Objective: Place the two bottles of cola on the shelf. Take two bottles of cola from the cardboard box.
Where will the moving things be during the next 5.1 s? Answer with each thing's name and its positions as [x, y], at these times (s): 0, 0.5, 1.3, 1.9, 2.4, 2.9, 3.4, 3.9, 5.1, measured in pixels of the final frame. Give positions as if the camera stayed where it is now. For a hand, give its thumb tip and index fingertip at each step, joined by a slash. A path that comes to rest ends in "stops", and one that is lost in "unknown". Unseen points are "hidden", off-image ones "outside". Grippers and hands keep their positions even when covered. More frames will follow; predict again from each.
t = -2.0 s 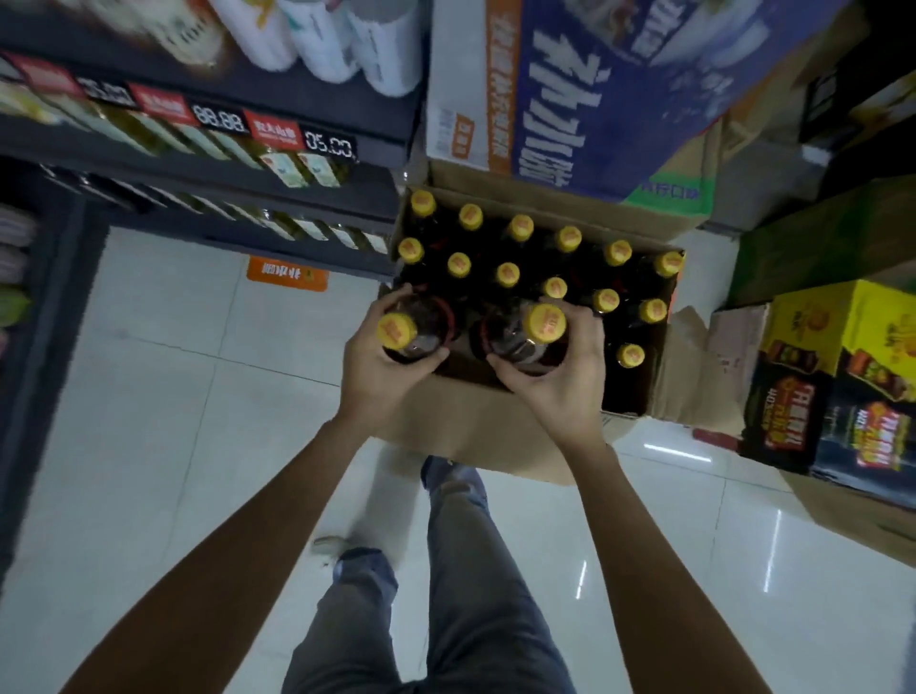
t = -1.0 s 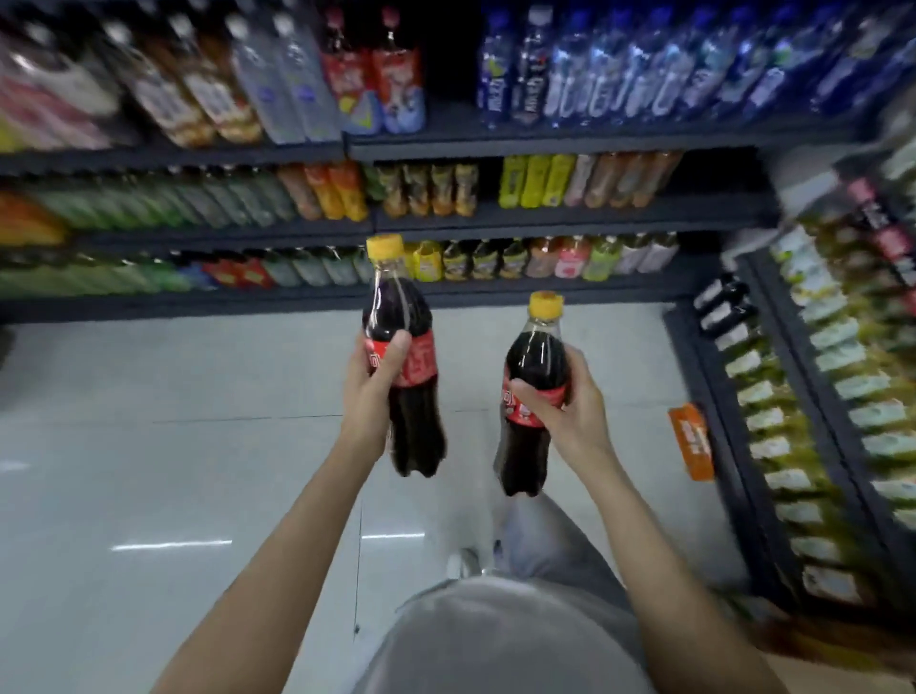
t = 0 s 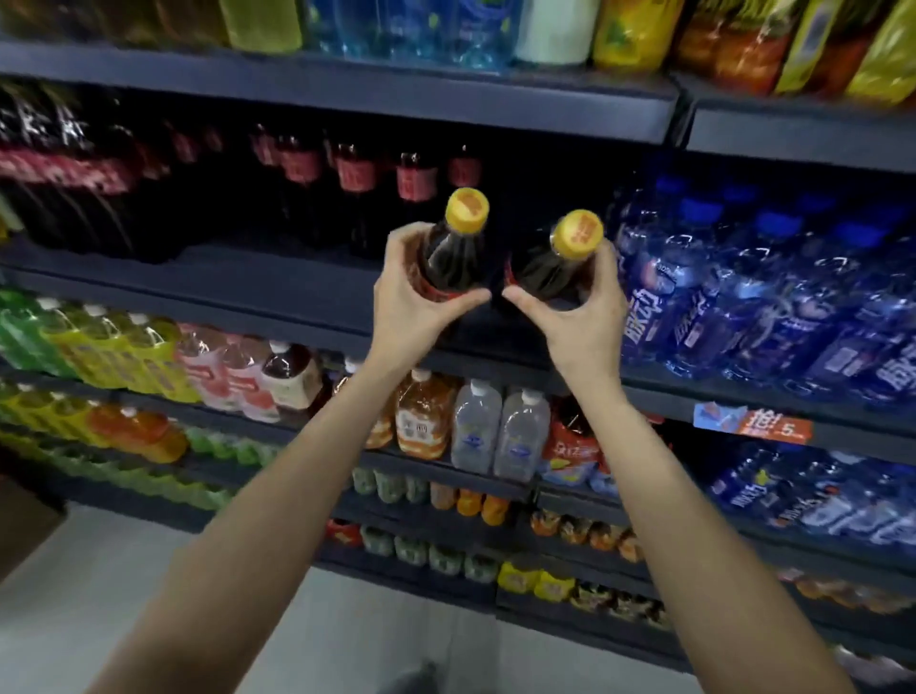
cola bottle with yellow cap: [449, 265] [475, 206] [480, 190] [470, 192] stops
cola bottle with yellow cap: [547, 269] [531, 203] [525, 181] [527, 189] stops
left hand: [486, 295]/[435, 239] [503, 194]/[464, 169] [484, 240]/[446, 183] [468, 255]/[457, 236] [615, 523]/[639, 511] outside outside unknown
right hand: [508, 287]/[567, 234] [502, 192]/[555, 167] [506, 208]/[556, 162] [526, 242]/[541, 213] [692, 605]/[694, 570] outside unknown

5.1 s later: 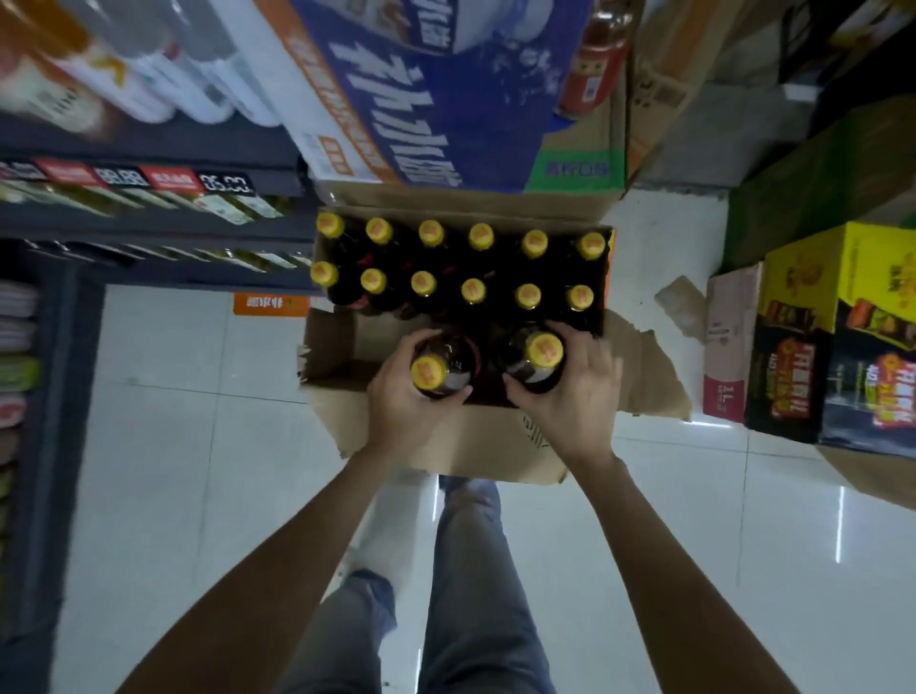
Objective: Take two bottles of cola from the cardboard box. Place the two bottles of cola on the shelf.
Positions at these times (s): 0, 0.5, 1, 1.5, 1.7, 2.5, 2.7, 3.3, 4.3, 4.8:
cola bottle with yellow cap: [445, 363] outside outside hidden hidden hidden hidden hidden hidden hidden
cola bottle with yellow cap: [530, 356] outside outside outside hidden hidden hidden hidden hidden hidden
left hand: [470, 389]/[439, 336] outside outside outside unknown
right hand: [507, 371]/[551, 327] [58, 658]/[11, 584] outside outside unknown

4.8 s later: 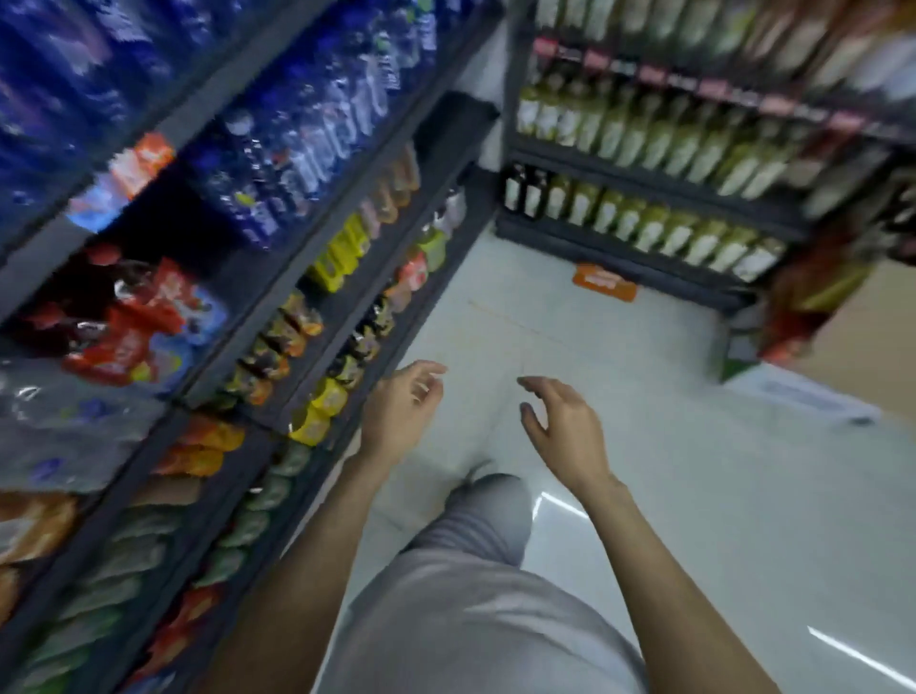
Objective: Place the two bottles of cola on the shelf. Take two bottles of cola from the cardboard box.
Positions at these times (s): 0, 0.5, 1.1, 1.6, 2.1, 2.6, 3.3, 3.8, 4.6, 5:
cola bottle with yellow cap: hidden outside outside outside outside outside outside [627, 430] outside outside
cola bottle with yellow cap: hidden outside outside outside outside outside outside [649, 333] outside outside
left hand: [442, 379]/[446, 373] [755, 335]/[747, 333] outside outside outside outside outside/[914, 262] [633, 409]/[567, 422] outside outside
right hand: [525, 407]/[520, 386] [858, 373]/[847, 363] outside outside outside outside outside [651, 329]/[604, 280] outside outside

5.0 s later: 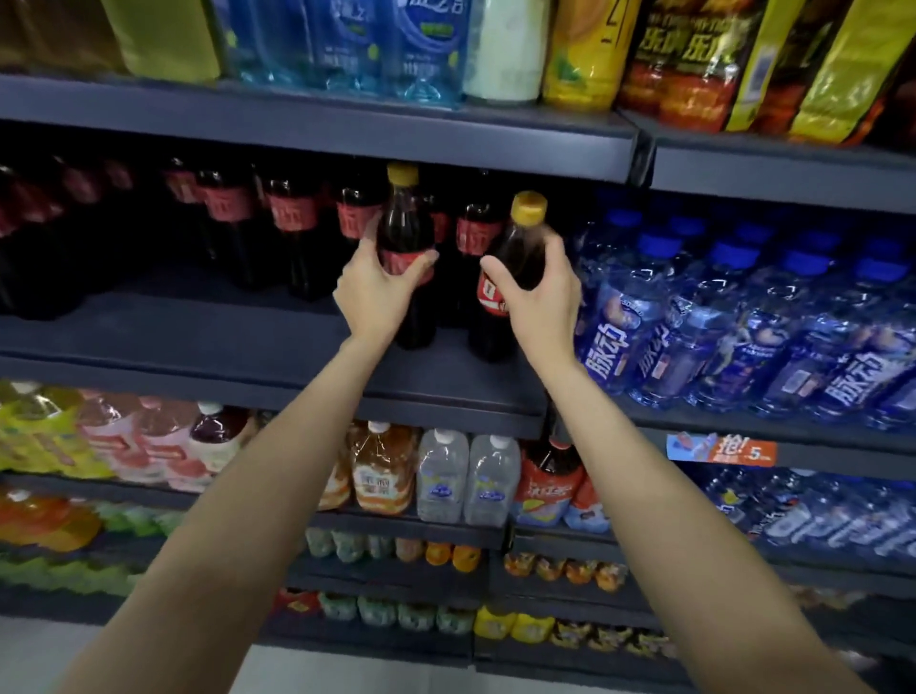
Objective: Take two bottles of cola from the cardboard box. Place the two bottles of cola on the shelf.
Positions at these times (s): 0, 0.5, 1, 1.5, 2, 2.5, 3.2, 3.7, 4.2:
cola bottle with yellow cap: [508, 279] [518, 263] [523, 258] stops
left hand: [432, 246]/[372, 215] [435, 268]/[374, 216] [441, 265]/[388, 218] [436, 313]/[400, 273] outside outside unknown
right hand: [484, 258]/[524, 233] [486, 291]/[562, 225] [502, 291]/[565, 232] [508, 320]/[536, 278] outside unknown

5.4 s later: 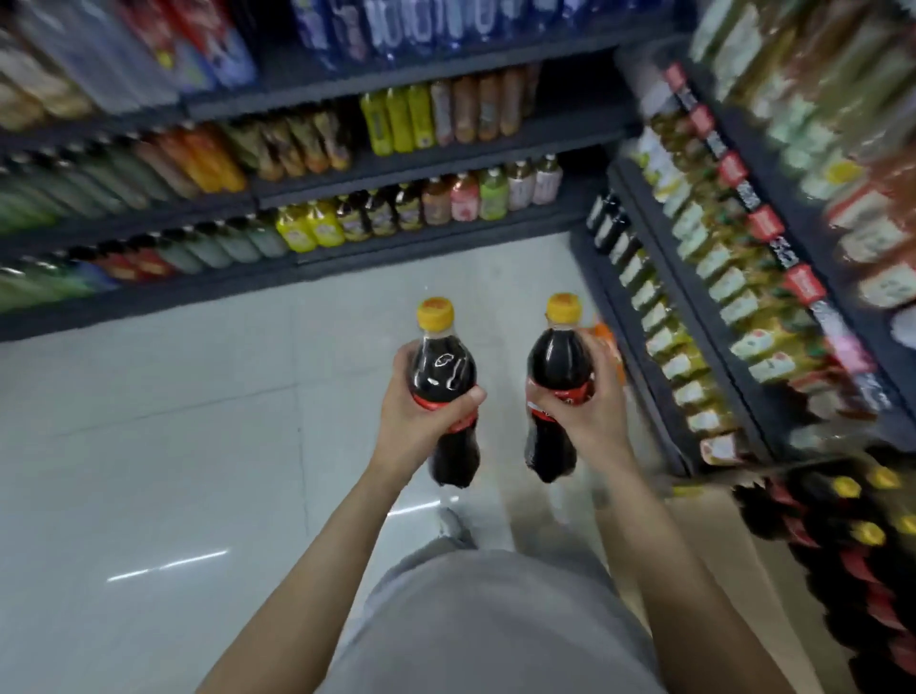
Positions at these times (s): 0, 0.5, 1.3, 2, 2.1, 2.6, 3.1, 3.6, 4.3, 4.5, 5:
cola bottle with yellow cap: [445, 396] outside outside outside outside outside outside stops
cola bottle with yellow cap: [558, 391] [195, 197] outside outside outside outside outside stops
left hand: [487, 399]/[444, 356] [78, 191]/[49, 172] outside outside outside outside outside [220, 241]/[233, 236] [524, 425]/[530, 427] [619, 457]/[623, 457] [799, 525]/[806, 497]
right hand: [524, 394]/[564, 333] [191, 218]/[212, 141] outside outside outside outside outside [249, 279]/[274, 271] [567, 581]/[577, 582] [706, 663]/[710, 656] [851, 608]/[876, 600]

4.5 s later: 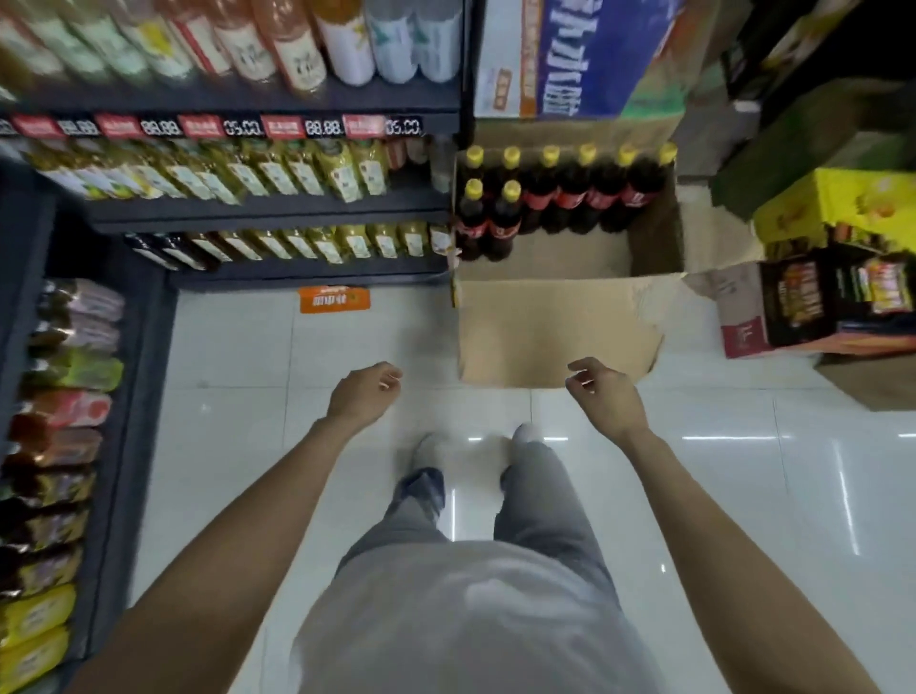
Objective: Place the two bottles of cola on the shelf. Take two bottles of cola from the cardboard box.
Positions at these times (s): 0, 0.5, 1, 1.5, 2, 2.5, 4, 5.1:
cola bottle with yellow cap: [471, 223] [471, 223] [473, 219] [488, 213] [480, 272] outside hidden hidden
cola bottle with yellow cap: [502, 225] [502, 225] [505, 225] [559, 197] [587, 171] [319, 513] hidden hidden
left hand: [396, 385]/[400, 377] [495, 242]/[476, 225] [487, 232]/[453, 208] [514, 220]/[476, 199] [508, 243]/[426, 254] outside unknown
right hand: [573, 382]/[570, 372] [561, 235]/[559, 213] [503, 238]/[509, 201] [550, 212]/[571, 165] [571, 198]/[589, 112] [310, 565]/[250, 534] unknown

